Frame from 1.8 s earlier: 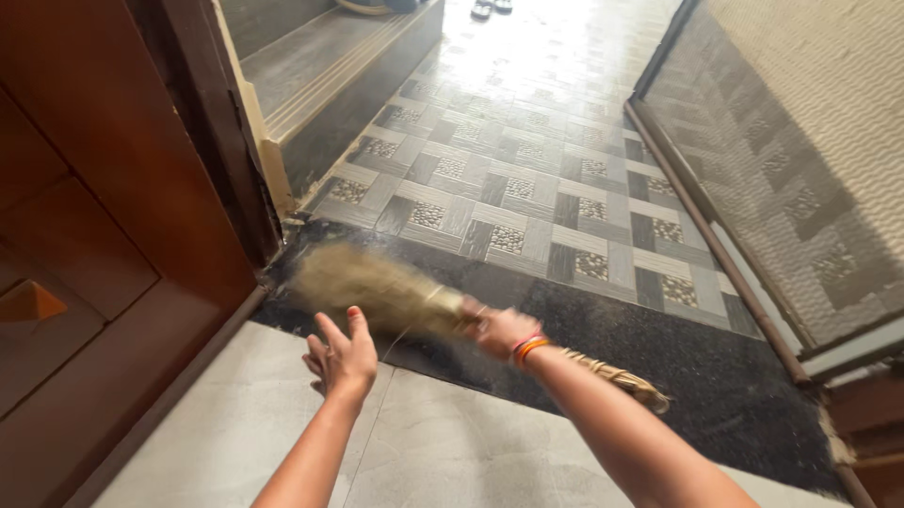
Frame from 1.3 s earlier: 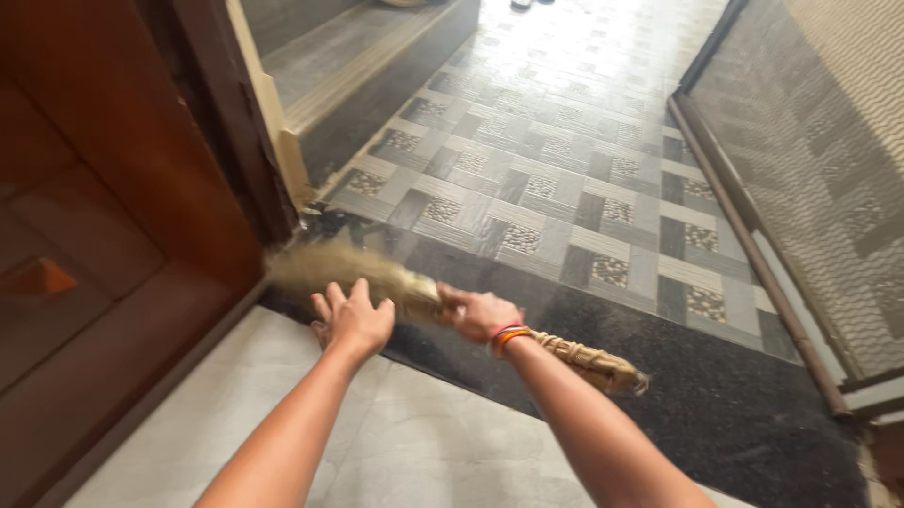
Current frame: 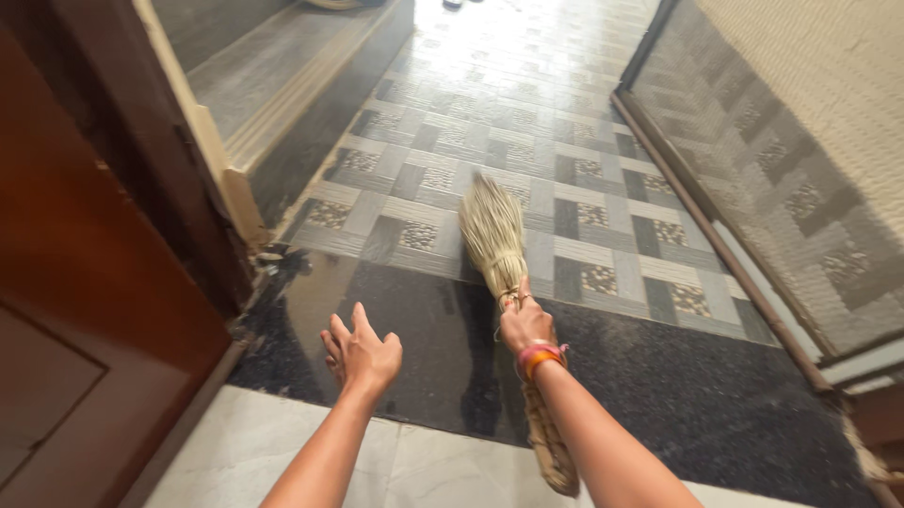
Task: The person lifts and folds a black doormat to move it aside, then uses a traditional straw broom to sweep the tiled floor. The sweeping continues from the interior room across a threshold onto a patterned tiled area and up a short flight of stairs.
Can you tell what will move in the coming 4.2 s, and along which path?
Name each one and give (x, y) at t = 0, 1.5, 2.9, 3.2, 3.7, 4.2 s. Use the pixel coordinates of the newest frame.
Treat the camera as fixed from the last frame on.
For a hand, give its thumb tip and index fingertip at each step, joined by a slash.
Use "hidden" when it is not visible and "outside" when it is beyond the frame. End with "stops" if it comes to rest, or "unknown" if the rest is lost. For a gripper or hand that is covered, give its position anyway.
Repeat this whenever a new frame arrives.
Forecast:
straw broom: (507, 278) (720, 486) (726, 408) (614, 337) (554, 356) (485, 351)
left hand: (392, 339)/(355, 305) (705, 476)/(676, 472) (704, 425)/(696, 389) (616, 362)/(609, 346) (544, 357)/(553, 329) (478, 351)/(484, 331)
right hand: (501, 303)/(516, 280) outside outside outside/(695, 495) (685, 485)/(650, 462) (626, 427)/(617, 412)

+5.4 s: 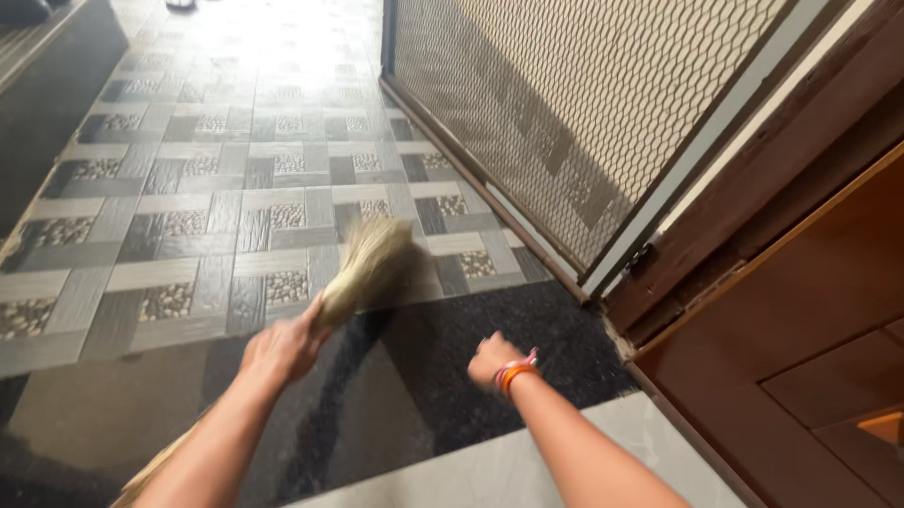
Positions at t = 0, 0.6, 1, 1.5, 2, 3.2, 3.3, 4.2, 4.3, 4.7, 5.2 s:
straw broom: (333, 303) (387, 255) (420, 261) (412, 264) (375, 291) (248, 290) (247, 221) (217, 317) (198, 283) (255, 255) (206, 196)
left hand: (327, 337)/(323, 301) (377, 288)/(377, 254) (413, 264)/(412, 273) (397, 275)/(400, 263) (356, 297)/(362, 279) (241, 303)/(241, 278) (252, 251)/(241, 226) (196, 313)/(205, 296) (188, 295)/(191, 273) (250, 263)/(246, 236) (91, 279)/(101, 283)
right hand: (480, 368)/(487, 362) (488, 334)/(503, 326) (499, 335)/(504, 323) (470, 322)/(474, 318) (419, 275)/(420, 277) (391, 332)/(394, 335) (392, 326)/(393, 331) (295, 307)/(317, 286) (283, 305)/(307, 285) (263, 278)/(290, 277) (199, 215)/(222, 214)

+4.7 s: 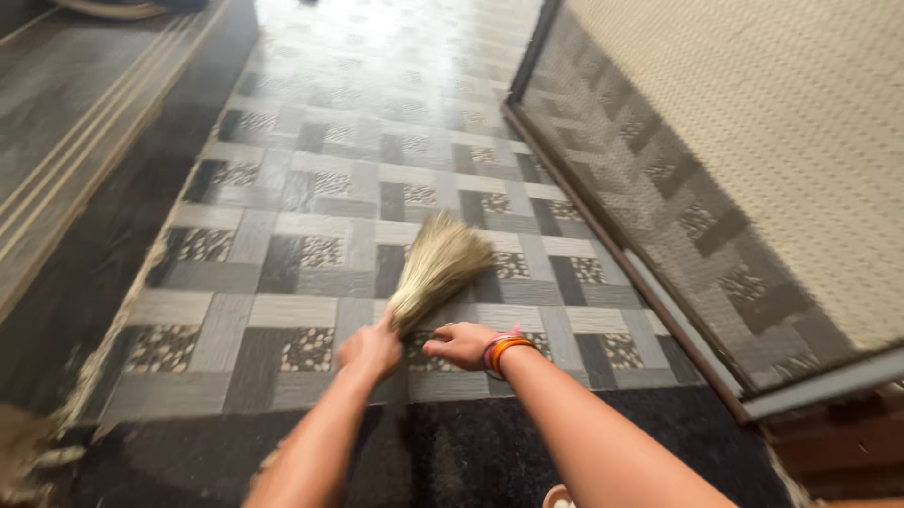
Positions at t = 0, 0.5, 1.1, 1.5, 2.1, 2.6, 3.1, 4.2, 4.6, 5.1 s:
straw broom: (403, 310) (381, 248) (366, 229) (389, 344) (439, 309) (396, 227) (437, 175) (352, 170) (317, 166) (327, 137)
left hand: (398, 320)/(394, 287) (249, 332)/(248, 330) (139, 413)/(140, 421) (165, 402)/(149, 439) (237, 337)/(200, 371) (252, 267)/(204, 298) (271, 248)/(238, 277) (199, 184)/(143, 195) (191, 165)/(144, 174) (172, 146)/(114, 137)
right hand: (424, 347)/(438, 341) (376, 271)/(390, 268) (354, 246)/(381, 251) (410, 337)/(415, 329) (460, 303)/(462, 302) (416, 243)/(416, 225) (450, 198)/(455, 172) (357, 195)/(362, 169) (316, 184)/(325, 166) (331, 145)/(344, 139)

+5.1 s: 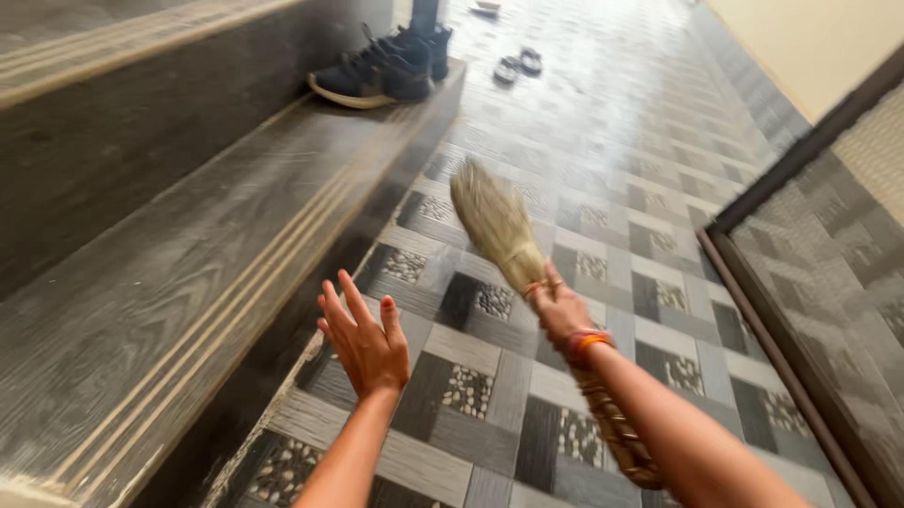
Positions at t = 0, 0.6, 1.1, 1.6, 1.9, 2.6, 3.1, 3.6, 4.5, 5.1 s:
straw broom: (527, 272) (333, 272) (362, 280) (426, 239) (361, 223) (403, 194) (208, 244) (290, 204) (321, 157) (380, 180)
left hand: (385, 297)/(335, 274) (130, 267)/outside (91, 304)/outside (136, 306)/(46, 331) (131, 293)/(41, 319) (314, 221)/(302, 248) (256, 275)/(218, 242) (295, 238)/(278, 203) (338, 191)/(319, 161) (382, 220)/(356, 190)
right hand: (532, 287)/(544, 274) (361, 295)/(330, 261) (384, 274)/(353, 246) (453, 234)/(428, 203) (413, 243)/(386, 223) (396, 203)/(432, 189) (404, 201)/(402, 206) (427, 226)/(428, 229) (467, 218)/(471, 218) (436, 228)/(437, 231)

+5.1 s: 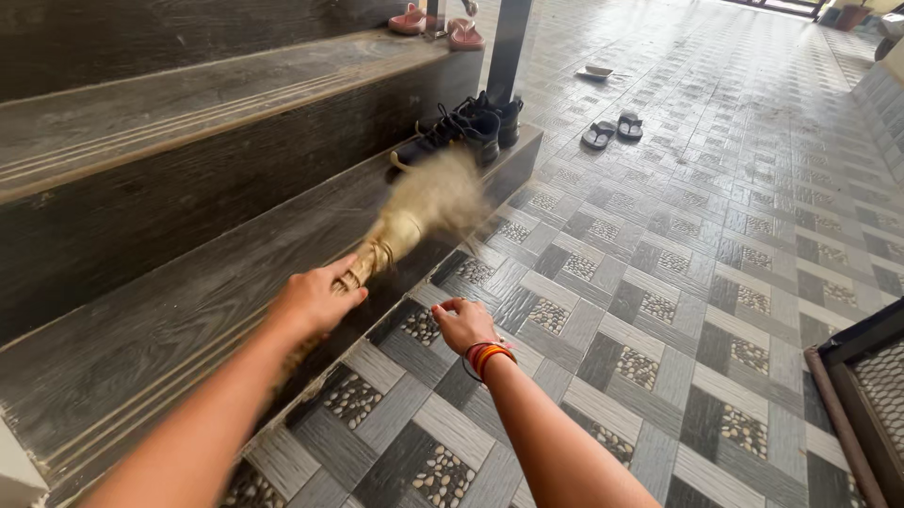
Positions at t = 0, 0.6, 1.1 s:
straw broom: (373, 257) (473, 284) (489, 430)
left hand: (364, 300)/(349, 264) (444, 353)/(431, 339) (367, 415)/(363, 413)
right hand: (436, 310)/(444, 311) (461, 281)/(465, 301) (489, 453)/(496, 439)

